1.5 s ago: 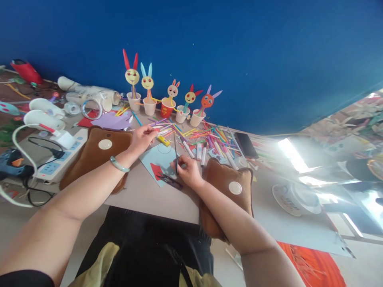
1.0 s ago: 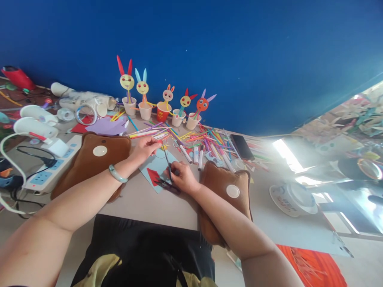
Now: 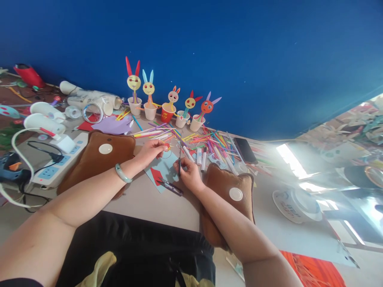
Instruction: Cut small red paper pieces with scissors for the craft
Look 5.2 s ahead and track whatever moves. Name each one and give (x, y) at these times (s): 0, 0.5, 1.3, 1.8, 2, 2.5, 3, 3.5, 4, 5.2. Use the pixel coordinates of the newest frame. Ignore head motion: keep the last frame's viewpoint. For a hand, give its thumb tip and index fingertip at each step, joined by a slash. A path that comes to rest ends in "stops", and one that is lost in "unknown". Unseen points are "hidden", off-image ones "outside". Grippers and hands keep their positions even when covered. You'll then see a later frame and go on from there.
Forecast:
black-handled scissors: (180, 161) (180, 161) (182, 158) (183, 158) (183, 159) (191, 158) (186, 157) (184, 157) (185, 157) (175, 165)
small red paper piece: (168, 146) (171, 150) (177, 163) (178, 162) (179, 163) (157, 139) (179, 161) (179, 162) (178, 162) (171, 147)
left hand: (168, 148)/(166, 150) (171, 152)/(169, 154) (177, 163)/(174, 166) (177, 163)/(173, 165) (177, 163)/(173, 165) (159, 134)/(159, 147) (178, 161)/(176, 160) (177, 162)/(174, 164) (177, 161)/(174, 163) (172, 148)/(167, 151)
right hand: (175, 163)/(178, 168) (175, 163)/(179, 168) (177, 161)/(177, 164) (176, 161)/(179, 165) (177, 161)/(180, 165) (184, 157)/(186, 162) (179, 160)/(182, 163) (178, 162)/(181, 165) (178, 161)/(181, 165) (169, 172)/(173, 175)

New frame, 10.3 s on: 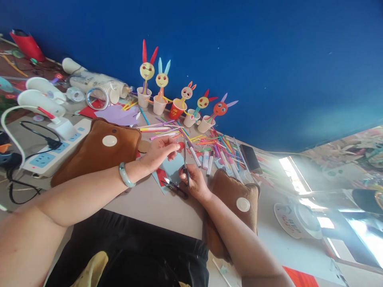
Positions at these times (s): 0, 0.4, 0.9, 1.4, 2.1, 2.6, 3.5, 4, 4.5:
brown plush hot water bag: (101, 155) (101, 155) (101, 155) (101, 155) (101, 155) (101, 155) (101, 155) (107, 163) (103, 178)
left hand: (180, 145)/(175, 150) (180, 145)/(174, 150) (180, 144)/(175, 149) (182, 146)/(176, 151) (179, 143)/(175, 149) (180, 143)/(175, 148) (154, 138)/(152, 134) (139, 137)/(131, 135) (140, 148)/(129, 149)

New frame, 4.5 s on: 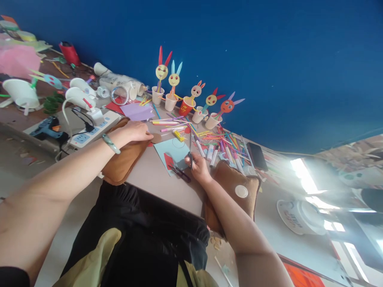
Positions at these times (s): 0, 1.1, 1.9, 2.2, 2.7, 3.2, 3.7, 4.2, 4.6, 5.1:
brown plush hot water bag: (124, 155) (121, 143) stops
left hand: (153, 137)/(143, 137) (190, 133)/(186, 137) (188, 137)/(185, 140) (188, 137)/(186, 140) (188, 137)/(185, 140) (188, 136)/(184, 140) (188, 135)/(183, 140) stops

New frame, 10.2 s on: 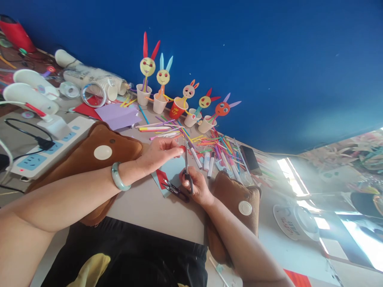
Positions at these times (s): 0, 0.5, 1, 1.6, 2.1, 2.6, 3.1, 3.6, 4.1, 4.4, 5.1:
black-handled scissors: (187, 171) (187, 171) (187, 170) (186, 170) (186, 170) (186, 170) (186, 170) (186, 170) (186, 170) (186, 170) (201, 161)
small red paper piece: (183, 148) (183, 148) (183, 148) (183, 147) (182, 147) (182, 146) (181, 145) (181, 145) (181, 145) (181, 145) (185, 159)
left hand: (184, 150)/(179, 155) (184, 149)/(178, 154) (183, 148)/(178, 154) (182, 148)/(177, 153) (181, 146)/(177, 151) (181, 146)/(177, 151) (181, 145)/(176, 150) (181, 144)/(177, 149) (181, 142)/(177, 147) (181, 142)/(177, 146) (184, 157)/(183, 161)
right hand: (183, 182)/(183, 183) (183, 182)/(183, 183) (183, 182)/(183, 184) (184, 182)/(184, 184) (183, 182)/(184, 183) (184, 182)/(183, 184) (182, 182)/(183, 184) (182, 183)/(183, 184) (183, 183)/(184, 184) (183, 182)/(184, 184) (188, 168)/(187, 170)

